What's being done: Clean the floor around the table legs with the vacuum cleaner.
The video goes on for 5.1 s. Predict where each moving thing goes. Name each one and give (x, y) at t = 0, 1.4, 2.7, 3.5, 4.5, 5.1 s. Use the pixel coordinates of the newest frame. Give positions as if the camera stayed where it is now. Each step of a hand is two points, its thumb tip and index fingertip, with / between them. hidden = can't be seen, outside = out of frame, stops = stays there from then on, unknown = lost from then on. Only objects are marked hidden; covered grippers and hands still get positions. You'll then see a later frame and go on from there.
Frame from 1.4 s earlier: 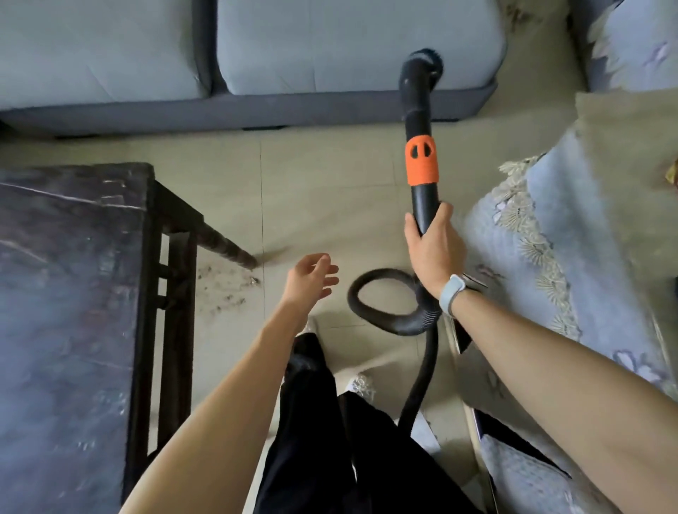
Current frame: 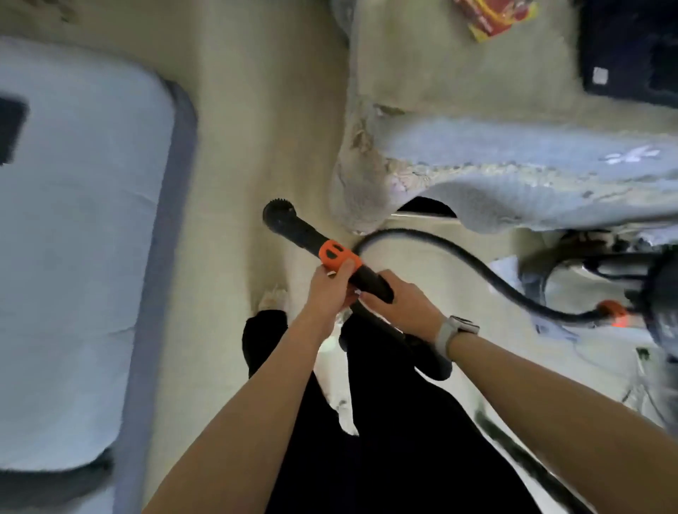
black and orange vacuum wand with hose: (339, 258) (560, 471) (439, 307) (437, 361) (389, 371) (381, 371)
left hand: (350, 261)/(352, 262) (513, 402)/(497, 398) (399, 284)/(405, 280) (403, 322)/(412, 322) (379, 343)/(383, 341) (378, 358)/(380, 351)
right hand: (362, 296)/(371, 289) (540, 440)/(526, 431) (438, 297)/(432, 296) (438, 353)/(433, 350) (390, 375)/(388, 370) (382, 385)/(383, 377)

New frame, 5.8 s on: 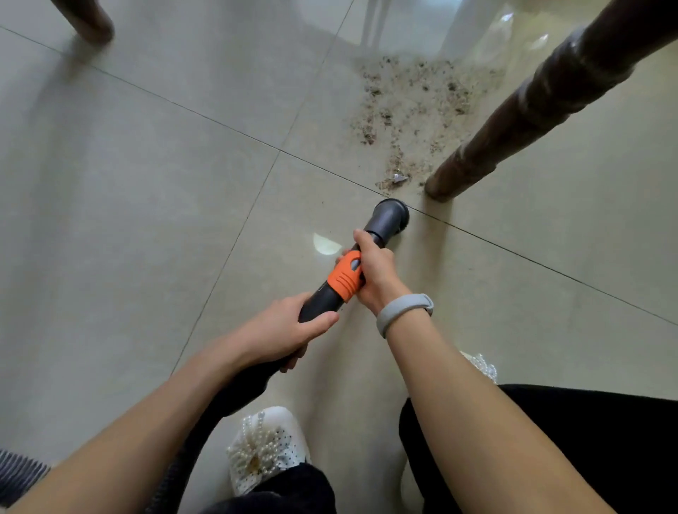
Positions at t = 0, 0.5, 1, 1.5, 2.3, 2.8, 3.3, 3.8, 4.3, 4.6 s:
black and orange vacuum wand with hose: (346, 276) (438, 329) (379, 359) (270, 452) (279, 438) (296, 335) (294, 274) (338, 244) (365, 249) (354, 244)
left hand: (338, 315)/(320, 320) (415, 357)/(388, 350) (363, 390)/(332, 404) outside (271, 471)/(235, 495) (288, 374)/(266, 396) (289, 298)/(270, 323) (319, 279)/(301, 298) (355, 284)/(333, 301) (340, 276)/(320, 291)
right hand: (351, 238)/(351, 250) (445, 289)/(441, 303) (377, 317)/(371, 327) (273, 394)/(271, 409) (287, 381)/(283, 403) (293, 286)/(296, 300) (297, 226)/(298, 245) (342, 198)/(339, 222) (375, 200)/(373, 226) (368, 199)/(367, 223)

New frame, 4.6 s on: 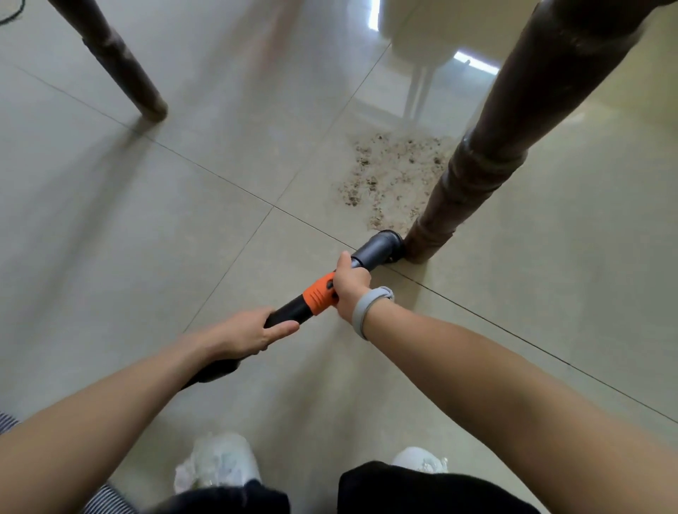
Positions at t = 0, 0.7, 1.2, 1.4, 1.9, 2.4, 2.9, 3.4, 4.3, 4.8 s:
black and orange vacuum wand with hose: (321, 294) (288, 264) (264, 273) (260, 247) (277, 223) (289, 231) (301, 180) (319, 143) (317, 219) (332, 244)
left hand: (296, 322)/(278, 334) (263, 293)/(246, 306) (237, 302)/(220, 313) (241, 276)/(223, 291) (259, 249)/(243, 267) (271, 257)/(253, 272) (275, 238)/(257, 254) (290, 200)/(270, 220) (268, 281)/(258, 284) (275, 297)/(256, 300)
right hand: (341, 254)/(345, 276) (297, 218)/(304, 245) (272, 225)/(286, 254) (265, 217)/(273, 226) (284, 197)/(286, 212) (299, 199)/(300, 223) (304, 162)/(301, 179) (310, 136)/(305, 158) (306, 209)/(300, 233) (310, 238)/(308, 257)

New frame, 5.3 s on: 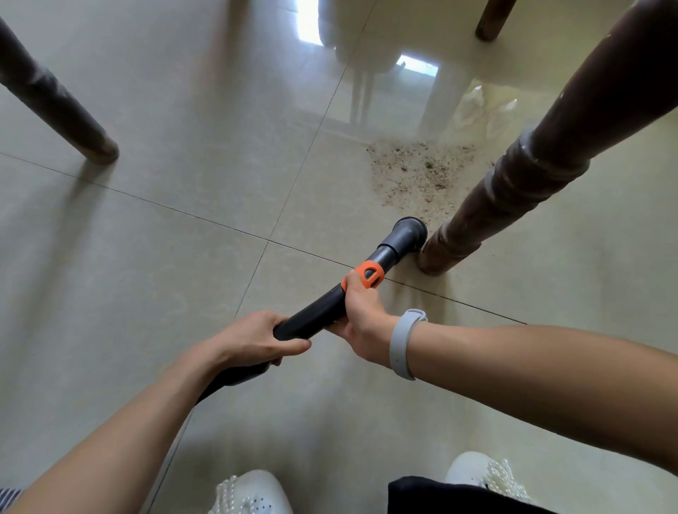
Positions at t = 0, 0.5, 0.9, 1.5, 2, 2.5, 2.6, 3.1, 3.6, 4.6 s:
black and orange vacuum wand with hose: (366, 276) (358, 254) (337, 234) (333, 185) (349, 154) (347, 180) (344, 188) (359, 231) (363, 199) (401, 145)
left hand: (307, 343)/(296, 345) (310, 322)/(299, 325) (295, 305)/(268, 315) (303, 250)/(281, 269) (319, 223)/(295, 235) (310, 251)/(288, 263) (305, 259)/(283, 271) (296, 296)/(273, 297) (314, 265)/(292, 271) (335, 213)/(314, 208)
right hand: (342, 277)/(337, 290) (338, 259)/(335, 270) (316, 240)/(314, 252) (313, 191)/(316, 206) (325, 156)/(329, 178) (324, 182)/(326, 201) (322, 189)/(323, 208) (338, 230)/(337, 248) (344, 198)/(342, 217) (379, 146)/(374, 168)

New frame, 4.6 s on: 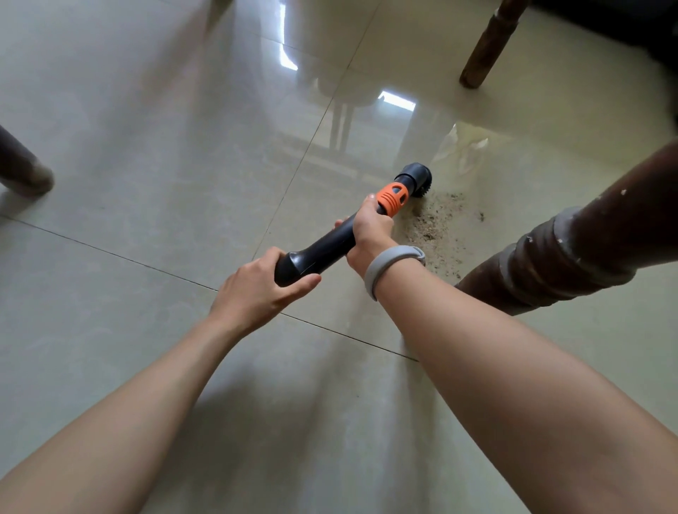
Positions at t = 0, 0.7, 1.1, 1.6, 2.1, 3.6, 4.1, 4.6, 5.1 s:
black and orange vacuum wand with hose: (391, 198) (386, 209) (369, 219) (382, 222) (395, 223) (412, 217) (392, 260) (373, 300) (346, 340)
left hand: (315, 273)/(290, 264) (303, 292)/(275, 284) (277, 308)/(259, 308) (294, 305)/(275, 315) (314, 304)/(292, 308) (323, 284)/(305, 284) (283, 341)/(276, 332) (243, 395)/(238, 376) (280, 425)/(252, 436)
right hand: (367, 197)/(359, 218) (361, 207)/(356, 230) (339, 211)/(336, 236) (350, 211)/(344, 235) (371, 215)/(365, 232) (390, 211)/(375, 233) (360, 249)/(354, 276) (339, 291)/(352, 309) (309, 335)/(326, 353)

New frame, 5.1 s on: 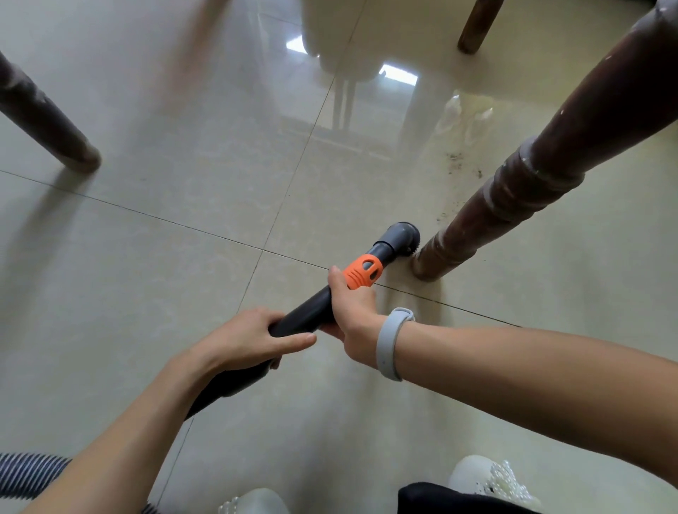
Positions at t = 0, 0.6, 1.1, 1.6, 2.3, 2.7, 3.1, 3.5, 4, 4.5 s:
black and orange vacuum wand with hose: (362, 272) (326, 347) (311, 354) (202, 354) (200, 411) (323, 392) (376, 383) (440, 350) (489, 308) (506, 355)
left hand: (314, 334)/(292, 345) (267, 426)/(235, 429) (288, 390)/(265, 406) (217, 368)/(192, 388) (218, 437)/(187, 448) (335, 422)/(308, 424) (393, 412)/(362, 413) (460, 368)/(430, 378) (504, 338)/(486, 351) (523, 387)/(510, 398)
right hand: (331, 271)/(345, 291) (337, 320)/(334, 331) (328, 314)/(326, 330) (209, 305)/(215, 326) (217, 352)/(221, 381) (342, 339)/(342, 368) (388, 336)/(389, 359) (439, 313)/(445, 334) (468, 266)/(474, 285) (477, 313)/(491, 325)

